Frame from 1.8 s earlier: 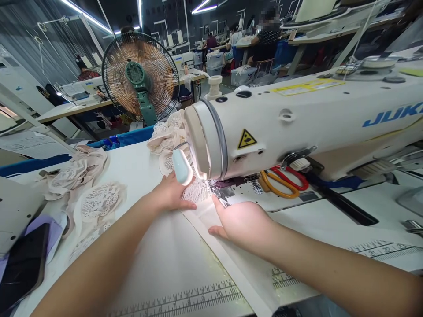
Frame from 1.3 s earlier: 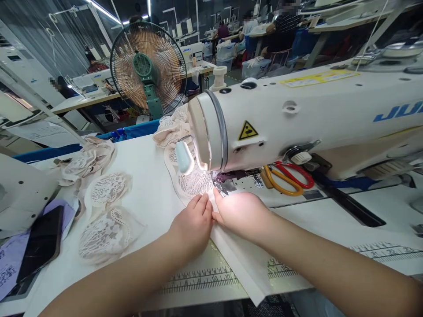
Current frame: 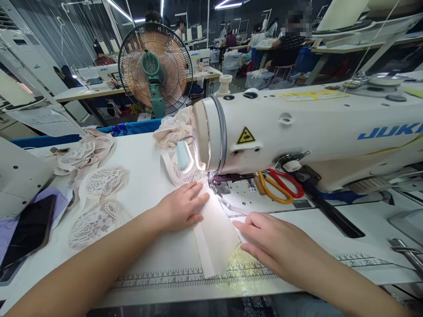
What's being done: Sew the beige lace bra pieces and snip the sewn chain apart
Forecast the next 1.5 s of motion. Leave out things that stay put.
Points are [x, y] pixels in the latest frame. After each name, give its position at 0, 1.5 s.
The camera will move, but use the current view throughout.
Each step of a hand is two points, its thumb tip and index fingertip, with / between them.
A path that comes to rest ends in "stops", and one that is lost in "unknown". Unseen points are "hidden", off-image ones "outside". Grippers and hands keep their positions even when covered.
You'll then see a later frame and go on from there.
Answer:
beige lace bra piece: [192, 179] [177, 164]
left hand: [201, 216]/[207, 194] [205, 215]/[215, 213]
right hand: [246, 241]/[239, 233] [230, 225]/[221, 212]

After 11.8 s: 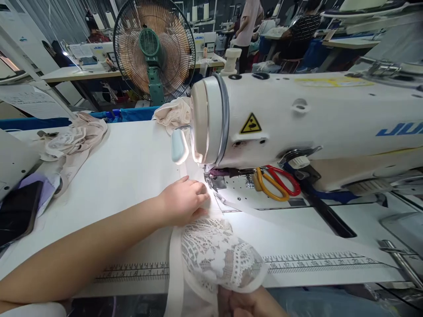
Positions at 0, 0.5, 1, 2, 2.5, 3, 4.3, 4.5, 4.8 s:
beige lace bra piece: [211, 255] [199, 244] [191, 240] [187, 233] [184, 233] [173, 234] [172, 233] [173, 226] [172, 218]
left hand: [205, 213]/[206, 199] [205, 206]/[202, 200] [211, 208]/[207, 203] [205, 203]/[201, 193] [201, 210]/[200, 186] [194, 200]/[200, 182] [203, 210]/[209, 207] [199, 204]/[210, 203] [201, 194]/[208, 194]

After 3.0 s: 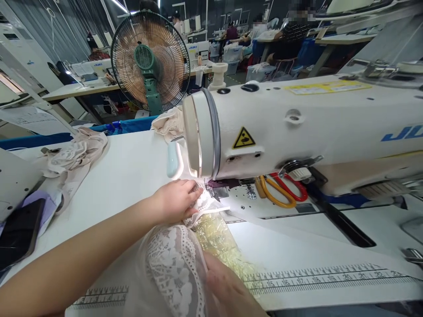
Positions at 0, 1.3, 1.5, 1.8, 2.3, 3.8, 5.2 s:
beige lace bra piece: [175, 251] [174, 249] [176, 241] [175, 232] [176, 225] [192, 230] [193, 220]
left hand: [196, 211]/[202, 191] [206, 222]/[213, 219] [202, 215]/[213, 214] [203, 204]/[211, 204] [199, 196]/[208, 194] [198, 209]/[198, 203] [189, 198]/[196, 191]
right hand: [210, 268]/[177, 249] [225, 234]/[218, 234] [225, 231]/[217, 228] [225, 231]/[216, 223] [226, 232]/[216, 225] [220, 233]/[218, 243] [215, 226]/[211, 206]

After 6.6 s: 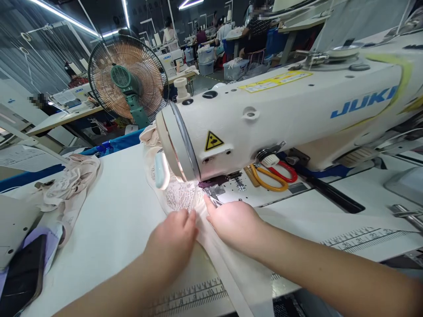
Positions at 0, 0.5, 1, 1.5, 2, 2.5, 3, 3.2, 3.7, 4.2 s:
beige lace bra piece: [186, 199] [187, 195] [186, 193] [184, 190] [186, 191] [183, 187] [176, 182] [173, 178] [171, 177] [167, 174]
left hand: [190, 218]/[192, 208] [202, 235]/[197, 213] [216, 234]/[200, 205] [219, 227]/[200, 199] [240, 282]/[230, 235] [224, 261]/[222, 221] [202, 227]/[210, 211] [201, 221]/[208, 213] [209, 239]/[215, 223] [203, 221]/[209, 211]
right hand: [217, 218]/[207, 197] [215, 219]/[207, 198] [229, 224]/[217, 207] [243, 229]/[231, 217] [267, 251]/[244, 253] [261, 243]/[241, 246] [244, 234]/[227, 231] [238, 231]/[220, 225] [241, 233]/[222, 223] [227, 225]/[215, 206]

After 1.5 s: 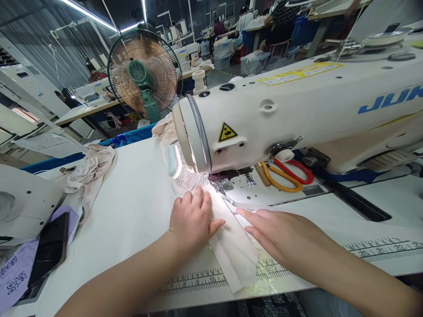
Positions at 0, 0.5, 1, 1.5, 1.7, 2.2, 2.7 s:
beige lace bra piece: [192, 183] [194, 184] [191, 180] [185, 175] [182, 171] [180, 169] [177, 166]
left hand: [224, 220]/[208, 193] [243, 273]/[235, 229] [228, 252]/[228, 215] [207, 219]/[217, 205] [208, 213]/[215, 207] [214, 230]/[221, 217] [209, 213]/[216, 205]
right hand: [249, 225]/[237, 212] [273, 248]/[248, 247] [267, 240]/[246, 241] [250, 230]/[233, 226] [243, 227]/[225, 219] [247, 229]/[228, 218] [233, 220]/[222, 201]

